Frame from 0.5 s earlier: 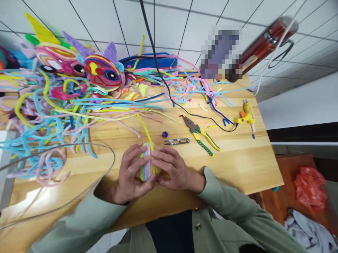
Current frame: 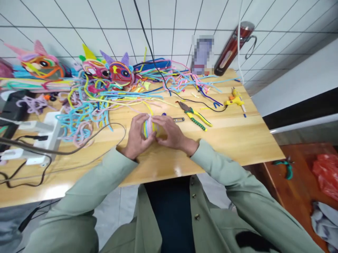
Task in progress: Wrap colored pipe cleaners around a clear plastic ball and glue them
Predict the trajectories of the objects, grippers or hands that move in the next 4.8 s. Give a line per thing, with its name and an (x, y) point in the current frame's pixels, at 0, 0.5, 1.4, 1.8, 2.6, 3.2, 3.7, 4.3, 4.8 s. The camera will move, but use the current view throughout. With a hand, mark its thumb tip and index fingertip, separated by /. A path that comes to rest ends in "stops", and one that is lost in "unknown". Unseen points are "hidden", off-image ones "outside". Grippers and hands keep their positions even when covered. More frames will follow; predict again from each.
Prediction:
clear plastic ball wrapped with pipe cleaners: (151, 128) (151, 128) (147, 128) (147, 124) (147, 123) (146, 123) (148, 126) stops
left hand: (156, 133)/(150, 118) (153, 130)/(149, 117) (149, 127)/(146, 116) (151, 131)/(147, 112) (147, 127)/(146, 114) (145, 124)/(145, 114) (151, 129)/(148, 117) (150, 129)/(143, 116) (150, 127)/(146, 116)
right hand: (155, 139)/(150, 123) (154, 137)/(150, 120) (149, 137)/(145, 119) (147, 133)/(146, 115) (146, 130)/(143, 113) (146, 131)/(142, 112) (148, 136)/(145, 115) (155, 137)/(145, 122) (154, 138)/(146, 125)

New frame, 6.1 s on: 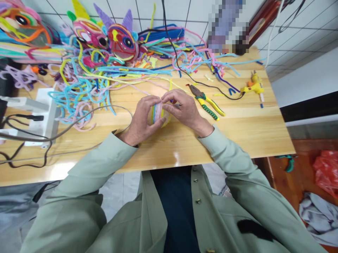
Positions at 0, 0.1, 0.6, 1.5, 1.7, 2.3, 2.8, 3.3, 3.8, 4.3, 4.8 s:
right hand: (160, 107)/(162, 105) (160, 107)/(163, 106) (159, 106)/(163, 106) (164, 108)/(161, 104) (163, 107)/(162, 104) (162, 105)/(165, 104) (162, 104)/(165, 106) (162, 105)/(163, 105) (163, 105)/(162, 104) (159, 125)/(159, 102) (157, 125)/(158, 105)

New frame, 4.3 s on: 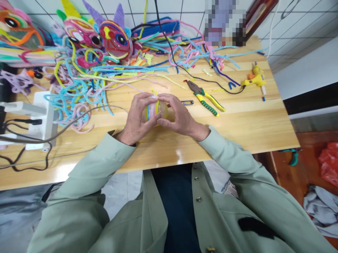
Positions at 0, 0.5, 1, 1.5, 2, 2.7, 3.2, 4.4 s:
right hand: (156, 124)/(155, 100) (154, 124)/(154, 104) (154, 124)/(153, 103) (155, 121)/(152, 103) (157, 121)/(153, 107) (160, 122)/(155, 111) (161, 120)/(154, 114) (160, 119)/(155, 109)

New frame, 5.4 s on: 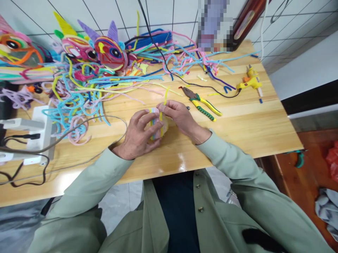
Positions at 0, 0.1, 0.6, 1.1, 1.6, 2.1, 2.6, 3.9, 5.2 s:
yellow pipe cleaner: (162, 111) (161, 110) (160, 114) (156, 122) (155, 121) (155, 117) (155, 111) (157, 120) (155, 120)
left hand: (158, 135)/(164, 124) (159, 135)/(164, 124) (158, 136)/(163, 125) (161, 134)/(156, 117) (160, 135)/(154, 115) (160, 135)/(155, 119) (159, 135)/(158, 122) (160, 136)/(157, 120) (161, 135)/(153, 107)
right hand: (156, 106)/(162, 112) (154, 105)/(163, 112) (154, 107)/(157, 102) (156, 116)/(151, 108) (154, 126)/(151, 108) (154, 128)/(154, 109) (155, 128)/(152, 111) (155, 132)/(155, 111) (153, 129)/(153, 105)

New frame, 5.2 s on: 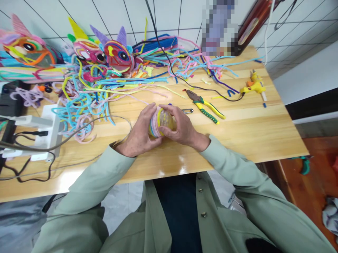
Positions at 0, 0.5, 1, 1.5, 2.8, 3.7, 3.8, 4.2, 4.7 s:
clear plastic ball wrapped with pipe cleaners: (161, 124) (157, 122) (156, 126) (154, 123) (153, 121) (151, 122) (150, 121) (151, 120) (152, 119)
yellow pipe cleaner: (159, 121) (159, 121) (155, 124) (156, 119) (154, 119) (153, 118) (152, 118) (154, 117) (155, 116)
left hand: (164, 136)/(158, 108) (161, 134)/(155, 106) (156, 124)/(156, 110) (156, 124)/(153, 109) (153, 121)/(151, 107) (153, 123)/(149, 109) (153, 123)/(149, 110) (155, 124)/(148, 106) (158, 125)/(150, 106)
right hand: (157, 130)/(158, 107) (158, 132)/(157, 110) (157, 136)/(151, 118) (158, 134)/(155, 110) (156, 132)/(151, 114) stops

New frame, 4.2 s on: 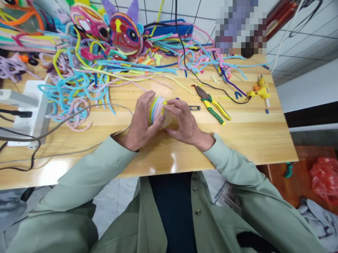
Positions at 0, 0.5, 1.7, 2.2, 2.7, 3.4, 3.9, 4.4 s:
clear plastic ball wrapped with pipe cleaners: (160, 113) (161, 111) (164, 115) (157, 109) (147, 103) stops
yellow pipe cleaner: (163, 110) (165, 109) (163, 112) (154, 111) (147, 106) stops
left hand: (164, 117)/(159, 97) (167, 119)/(161, 96) (162, 110)/(156, 98) (153, 99)/(148, 95) (139, 87)/(155, 91) (138, 88)/(153, 87) (136, 88)/(153, 91) (136, 94)/(136, 97)
right hand: (164, 126)/(163, 107) (165, 126)/(163, 108) (161, 130)/(169, 104) (166, 126)/(170, 102) (163, 121)/(170, 97) (161, 127)/(158, 108) (156, 133)/(152, 114) (157, 128)/(148, 116)

